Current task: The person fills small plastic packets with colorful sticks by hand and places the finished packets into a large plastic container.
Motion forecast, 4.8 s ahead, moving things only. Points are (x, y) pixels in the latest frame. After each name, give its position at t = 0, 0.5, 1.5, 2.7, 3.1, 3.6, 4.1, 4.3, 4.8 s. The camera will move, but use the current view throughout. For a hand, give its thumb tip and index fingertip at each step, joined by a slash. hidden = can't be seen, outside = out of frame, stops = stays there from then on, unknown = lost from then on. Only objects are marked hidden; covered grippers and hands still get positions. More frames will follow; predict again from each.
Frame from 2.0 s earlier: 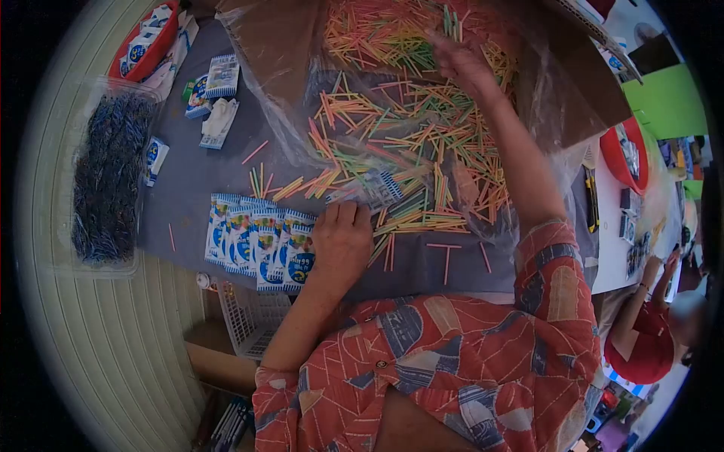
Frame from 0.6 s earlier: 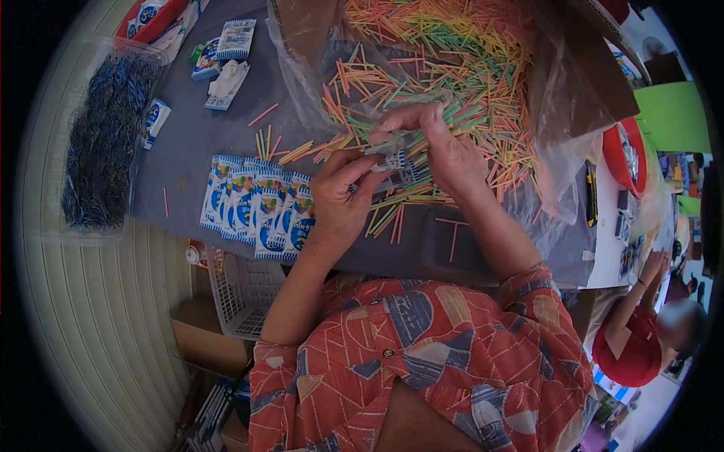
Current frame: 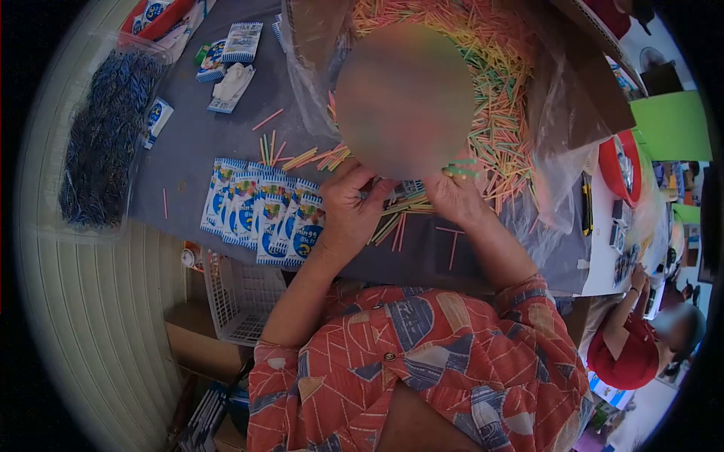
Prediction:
blue and white plastic packet: (390, 184) (390, 176) (388, 173) (372, 190) (322, 226) (311, 227) stops
blue and white plastic packet: (410, 177) (410, 177) (410, 177) (410, 177) (410, 177) (410, 177) (417, 166) (415, 158) (419, 159)
small bunch of green sticks: (459, 168) (482, 154) (422, 162) hidden hidden hidden hidden hidden hidden
small bunch of green sticks: hidden hidden hidden hidden hidden hidden (506, 78) (489, 86) (533, 92)
left hand: (390, 177)/(386, 166) (396, 180)/(389, 170) (385, 190)/(380, 177) (388, 218)/(393, 207) (324, 244)/(328, 229) (390, 199)/(393, 182) (394, 186)/(397, 173) (386, 177)/(386, 165) (391, 174)/(387, 171)
right hand: (411, 157)/(383, 148) (470, 139)/(399, 134) (422, 134)/(385, 146) (385, 198)/(349, 142) (430, 125)/(418, 85) (475, 82)/(474, 69) (486, 82)/(481, 77) (469, 87)/(474, 92) (505, 79)/(491, 74)

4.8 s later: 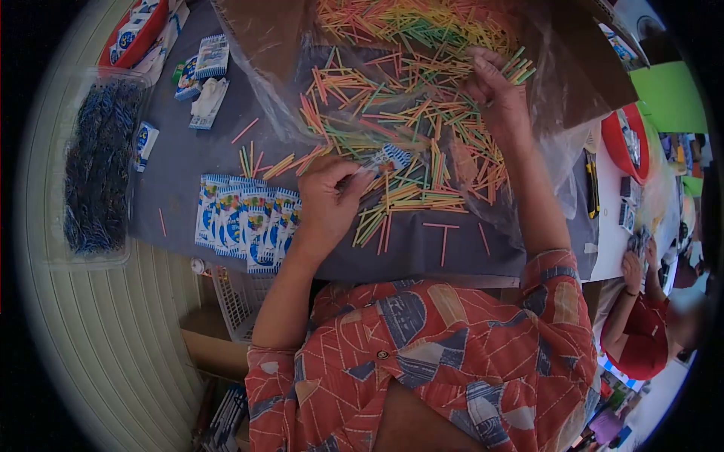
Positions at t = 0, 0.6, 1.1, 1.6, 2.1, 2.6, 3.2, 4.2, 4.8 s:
blue and white plastic packet: (382, 162) (380, 156) (397, 150) (355, 242) (272, 261) (248, 254) hidden hidden hidden
small bunch of green sticks: (516, 68) (440, 121) (433, 119) hidden hidden hidden hidden hidden hidden
batch of filled blue packets: (247, 220) (247, 220) (247, 220) (247, 220) (265, 221) (266, 222) (255, 250) (244, 215) (246, 229)
left hand: (366, 175)/(362, 171) (390, 168)/(386, 154) (397, 162)/(396, 152) (364, 215)/(358, 210) (231, 225)/(195, 207) (250, 236)/(220, 208) (250, 273)/(214, 254) (240, 256)/(197, 205) (244, 246)/(201, 209)
right hand: (482, 57)/(467, 53) (390, 130)/(359, 116) (441, 65)/(387, 67) (377, 198)/(367, 192) (304, 256)/(298, 235) (280, 250)/(267, 221) (267, 271)/(267, 179) (239, 242)/(205, 170) (243, 246)/(196, 259)

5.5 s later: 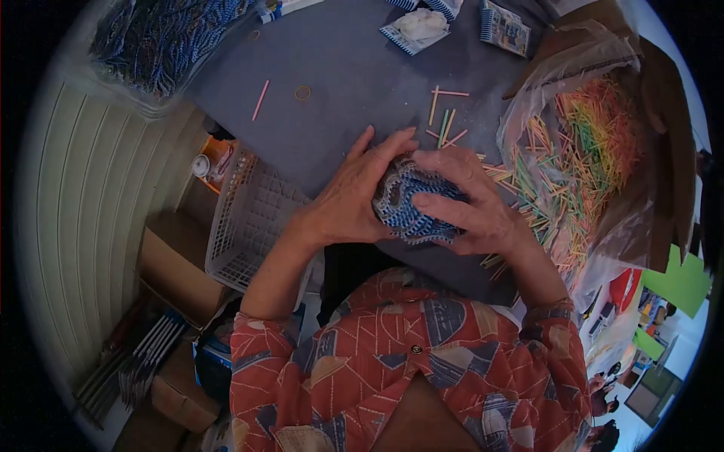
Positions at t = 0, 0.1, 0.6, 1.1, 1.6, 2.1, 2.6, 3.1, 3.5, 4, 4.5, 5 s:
batch of filled blue packets: (416, 201) (417, 199) (411, 201) (402, 194) hidden hidden hidden hidden hidden hidden hidden hidden
stack of empty blue and white packets: (443, 6) (443, 6) (443, 6) (443, 6) (443, 6) (443, 6) (443, 6) (443, 6) (441, 5) outside (469, 166) (511, 213)
left hand: (406, 233)/(410, 128) (407, 233)/(411, 128) (405, 215)/(410, 152) (391, 213)/(393, 141) (113, 99)/(74, 114) (129, 103)/(103, 90) (126, 105)/(101, 92) (122, 104)/(96, 98) (237, 111)/(224, 82) (353, 135)/(358, 98) (464, 181)/(470, 171) (507, 215)/(503, 219)
right hand: (433, 233)/(412, 202) (436, 230)/(420, 186) (438, 229)/(402, 180) (438, 219)/(391, 176) unknown

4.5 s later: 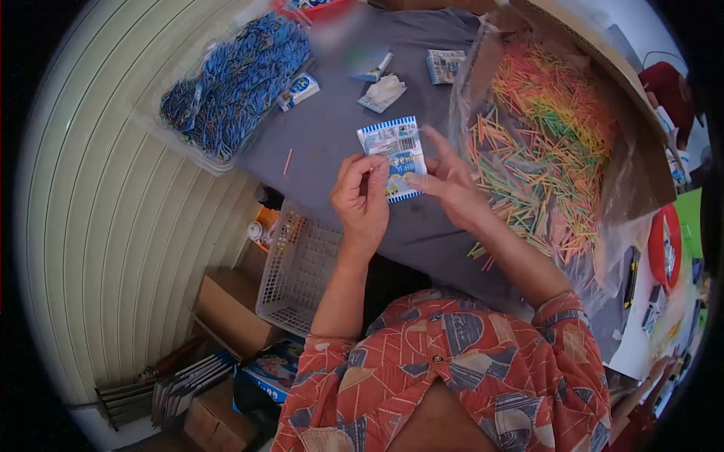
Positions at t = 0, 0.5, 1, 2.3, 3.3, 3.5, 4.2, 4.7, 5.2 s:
stack of empty blue and white packets: (393, 159) (463, 194) (474, 205) (353, 221) (470, 170) (461, 166) stops
left hand: (387, 167)/(386, 159) (449, 192)/(445, 195) (418, 159)/(405, 135) (344, 221)/(337, 205) (461, 181)/(459, 158) (461, 191)/(459, 171) (459, 185)/(462, 176) (461, 186)/(464, 174) (459, 192)/(461, 180)
right hand: (414, 169)/(417, 130) (468, 213)/(464, 198) (476, 220)/(469, 205) (398, 171)/(404, 156) (522, 215)/(514, 204) (528, 208)/(522, 195) (544, 164)/(542, 158) (508, 47)/(507, 45) (527, 55)/(525, 51)

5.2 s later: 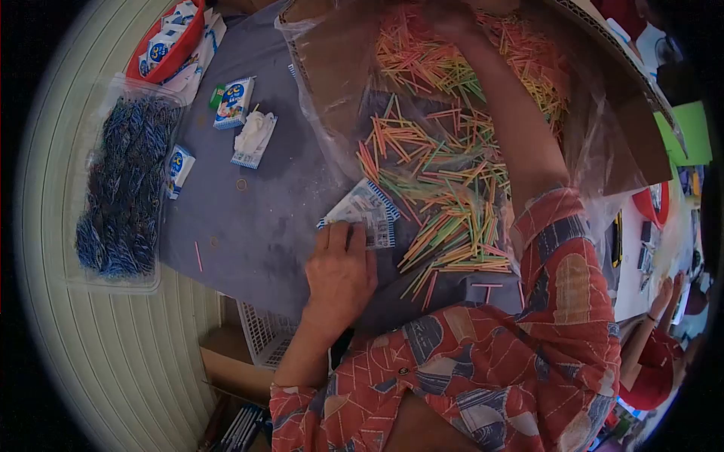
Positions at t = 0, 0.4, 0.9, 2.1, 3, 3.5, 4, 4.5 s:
stack of empty blue and white packets: (362, 215) (367, 213) (350, 224) (335, 235) stops
gray table cloth: (300, 254) (300, 254) (300, 254) (300, 254) (300, 254) (300, 254) (441, 307) (401, 276)
handful of colorful sticks: hidden hidden hidden hidden (450, 212) (452, 235) hidden hidden
handful of colorful sticks: hidden (437, 284) (437, 284) (437, 284) (437, 284) (437, 284) (451, 276) (460, 285)
left hand: (364, 252)/(363, 237) (361, 245)/(357, 225) (351, 251)/(332, 208) (454, 265)/(463, 226) (414, 228)/(430, 185) (442, 233)/(441, 214) (424, 298)/(427, 244) (450, 299)/(458, 277)
right hand: (420, 5)/(417, 0) (463, 103)/(451, 88) (422, 169)/(414, 158) (471, 258)/(462, 230) (474, 229)/(472, 200) (468, 231)/(457, 220) (481, 281)/(473, 249) (480, 279)/(472, 264)

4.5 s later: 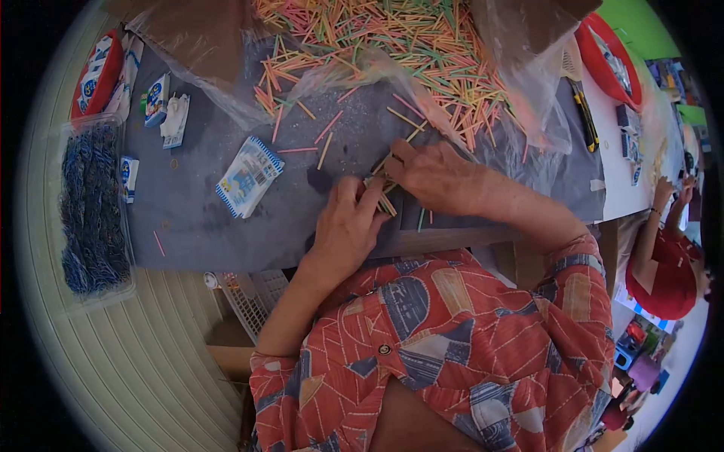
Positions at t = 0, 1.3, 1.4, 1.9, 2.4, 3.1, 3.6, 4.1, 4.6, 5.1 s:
gray table cloth: (317, 198) (337, 169) (331, 177) (311, 188) (303, 186) (310, 166) (310, 166) (329, 181) (329, 206) (331, 206)
handful of colorful sticks: (382, 190) (375, 195) (375, 195) (348, 216) (335, 220) (325, 278) (258, 94) hidden hidden hidden
handful of colorful sticks: hidden (345, 113) (345, 113) (345, 113) (345, 113) (345, 113) (345, 113) (345, 113) (345, 113) (369, 108)
left hand: (382, 212)/(378, 182) (363, 216)/(350, 183) (363, 226)/(348, 198) (324, 227)/(355, 218) (323, 223)/(356, 210) (323, 242)/(333, 237) (192, 65)/(243, 19) (340, 232)/(332, 215) (335, 258)/(336, 249) (351, 145)/(336, 98)
right hand: (414, 183)/(399, 167) (401, 198)/(395, 163) (391, 193)/(383, 161) (370, 199)/(355, 176) (351, 203)/(335, 184) (344, 264)/(337, 258) (333, 49)/(316, 19) (463, 183)/(466, 168) (486, 142)/(483, 136) (396, 141)/(410, 105)

